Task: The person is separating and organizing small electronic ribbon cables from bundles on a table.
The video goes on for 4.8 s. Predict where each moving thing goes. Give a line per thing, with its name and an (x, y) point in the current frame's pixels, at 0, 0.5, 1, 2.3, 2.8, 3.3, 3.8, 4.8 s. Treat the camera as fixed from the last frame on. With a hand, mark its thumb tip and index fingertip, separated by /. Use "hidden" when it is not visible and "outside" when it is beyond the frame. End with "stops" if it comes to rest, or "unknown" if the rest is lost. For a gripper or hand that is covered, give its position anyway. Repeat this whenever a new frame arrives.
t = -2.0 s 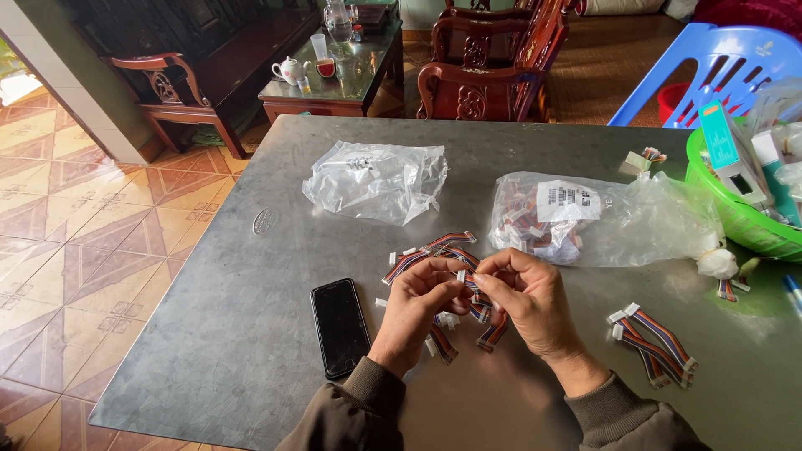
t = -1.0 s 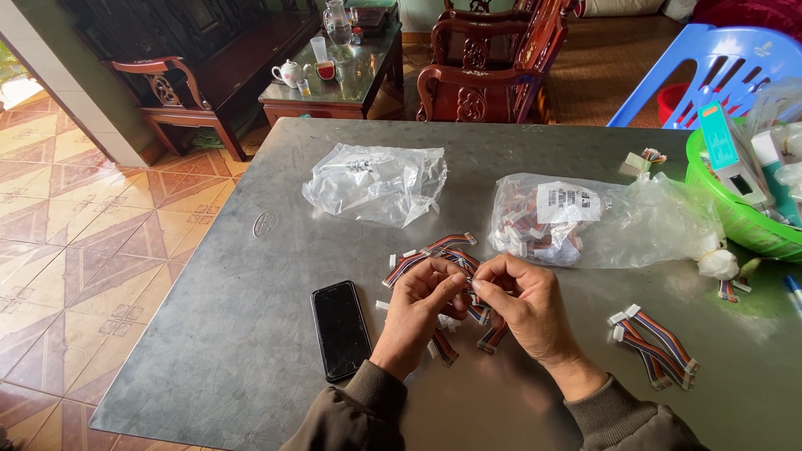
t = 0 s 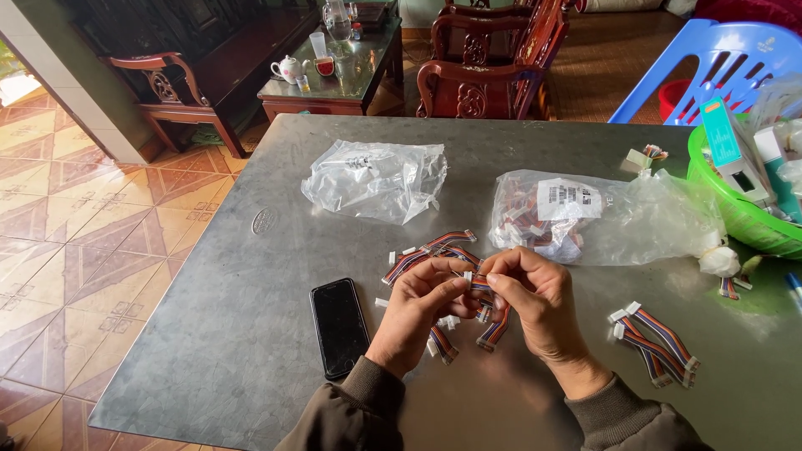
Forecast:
multicolored ribbon cable with white connectors: (480, 283) (481, 284) (479, 284) (476, 285) (477, 286) (476, 287) (473, 290) (465, 291)
left hand: (467, 279)/(472, 266) (466, 281)/(469, 263) (466, 280)/(470, 266) (463, 278)/(468, 266) (464, 278)/(469, 267) (467, 279)/(471, 268) (461, 275)/(464, 262) (459, 265)/(465, 271)
right hand: (489, 277)/(492, 285) (489, 280)/(495, 290) (487, 280)/(493, 290) (480, 278)/(487, 288) (479, 277)/(485, 289) (481, 281)/(483, 286) (477, 283)/(475, 289) (468, 285)/(470, 287)

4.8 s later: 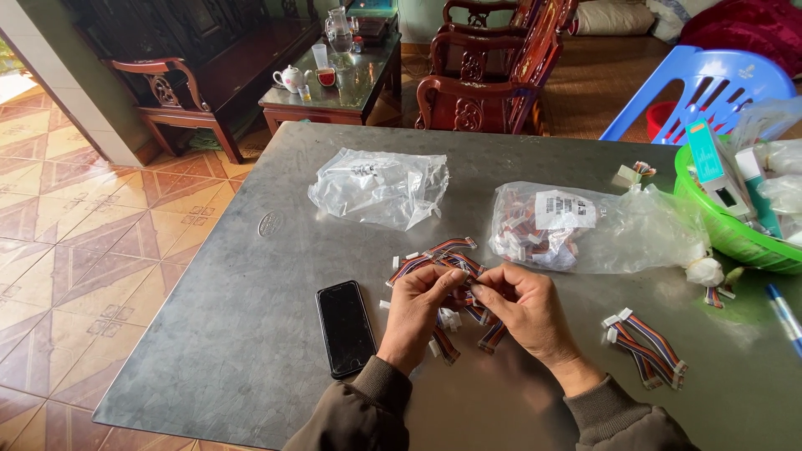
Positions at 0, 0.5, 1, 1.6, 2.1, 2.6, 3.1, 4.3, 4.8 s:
multicolored ribbon cable with white connectors: (470, 292) (468, 291) (470, 290) (644, 330) (650, 333) stops
multicolored ribbon cable with bare end: (494, 335) (494, 335) (494, 335) (494, 335) (494, 335) (481, 325) (473, 258) (484, 286) (489, 284)
left hand: (462, 269)/(468, 276) (463, 270)/(467, 276) (468, 270)/(471, 266) (433, 259)/(446, 267) (439, 264)/(445, 261) (457, 275)/(461, 273) (453, 280)/(456, 271) (493, 296)/(486, 297) (492, 302)/(488, 304)
right hand: (472, 288)/(473, 290) (468, 289)/(468, 294) (464, 290)/(465, 294) (621, 319)/(633, 326) (513, 338)/(505, 322) (480, 336)/(483, 333) (482, 260)/(496, 255) (473, 273)/(478, 285) (483, 263)/(488, 273)

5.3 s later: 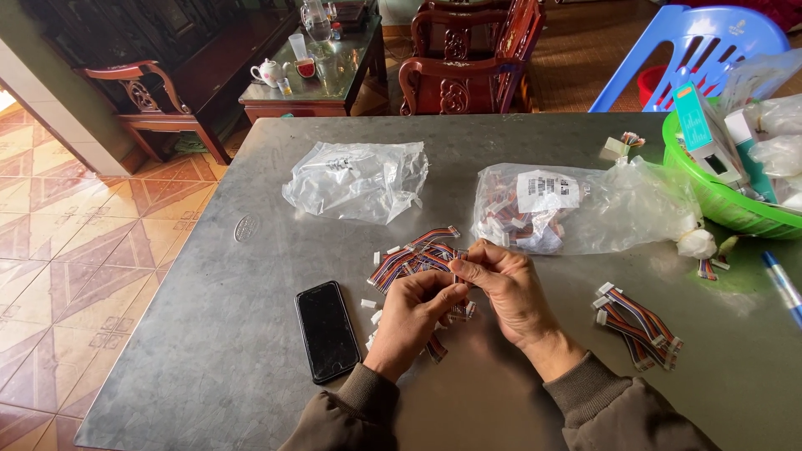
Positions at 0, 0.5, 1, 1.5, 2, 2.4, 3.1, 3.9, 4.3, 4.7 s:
multicolored ribbon cable with bare end: (459, 279) (456, 283) (456, 288) (451, 302) (458, 292) (457, 284) (463, 276) (469, 271) (445, 252) (446, 254)
left hand: (468, 287)/(468, 290) (459, 280)/(461, 285) (437, 271)/(443, 268) (457, 278)/(454, 277) (454, 274)/(448, 280) (468, 289)/(463, 293) (473, 295)/(462, 306) (468, 291)/(466, 304) (444, 268)/(447, 277) (446, 271)/(447, 271)
right hand: (453, 261)/(460, 274) (448, 264)/(453, 274) (449, 266)/(457, 277) (432, 292)/(448, 307) (447, 272)/(460, 288) (451, 265)/(462, 283) (458, 260)/(467, 273) (464, 258)/(468, 259) (455, 266)/(451, 265) (444, 267)/(449, 264)

